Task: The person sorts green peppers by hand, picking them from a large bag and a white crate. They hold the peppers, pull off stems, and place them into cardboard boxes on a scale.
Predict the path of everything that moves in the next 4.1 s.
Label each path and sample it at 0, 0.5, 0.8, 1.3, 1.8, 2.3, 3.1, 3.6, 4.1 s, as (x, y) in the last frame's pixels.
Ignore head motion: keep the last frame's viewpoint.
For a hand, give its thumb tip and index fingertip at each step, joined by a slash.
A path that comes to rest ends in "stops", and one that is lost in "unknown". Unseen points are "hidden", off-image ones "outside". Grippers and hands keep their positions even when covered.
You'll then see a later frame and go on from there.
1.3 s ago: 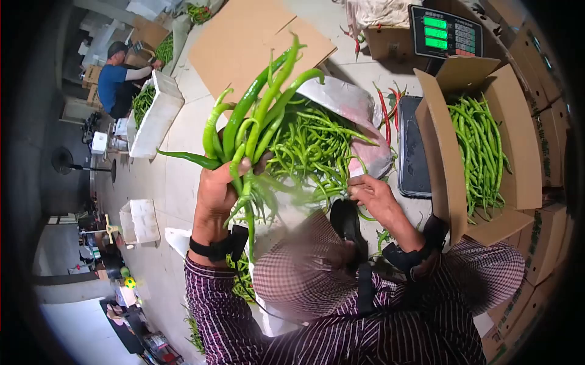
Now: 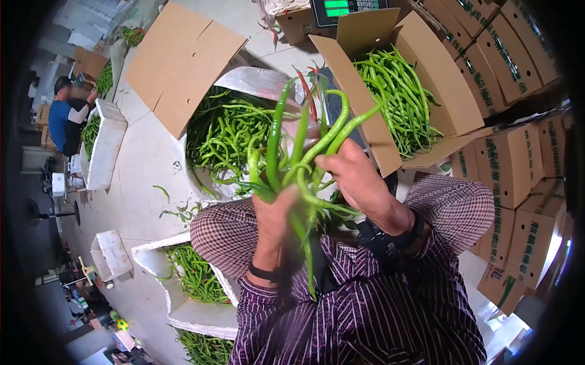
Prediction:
large bunch of green peppers: (282, 178) (282, 181) (279, 178) (275, 177) (272, 175) (256, 173) (278, 182) (289, 177) (278, 175)
small bunch of green peppers: (336, 135) (351, 150) (358, 151) (342, 184) (338, 166) (134, 273) (362, 118) (343, 140) (340, 137)
left hand: (297, 188)/(288, 165) (302, 194)/(292, 163) (293, 189)/(282, 163) (289, 174)/(276, 156) (284, 168)/(275, 155) (272, 178)/(265, 169) (286, 183)/(285, 166) (303, 183)/(297, 157) (289, 176)/(288, 163)
right hand: (315, 159)/(305, 138) (359, 169)/(333, 148) (358, 170)/(339, 166) (327, 205)/(320, 208) (320, 189)/(314, 159) (143, 270)/(138, 270) (350, 96)/(334, 94) (313, 147)/(301, 135) (320, 132)/(311, 129)

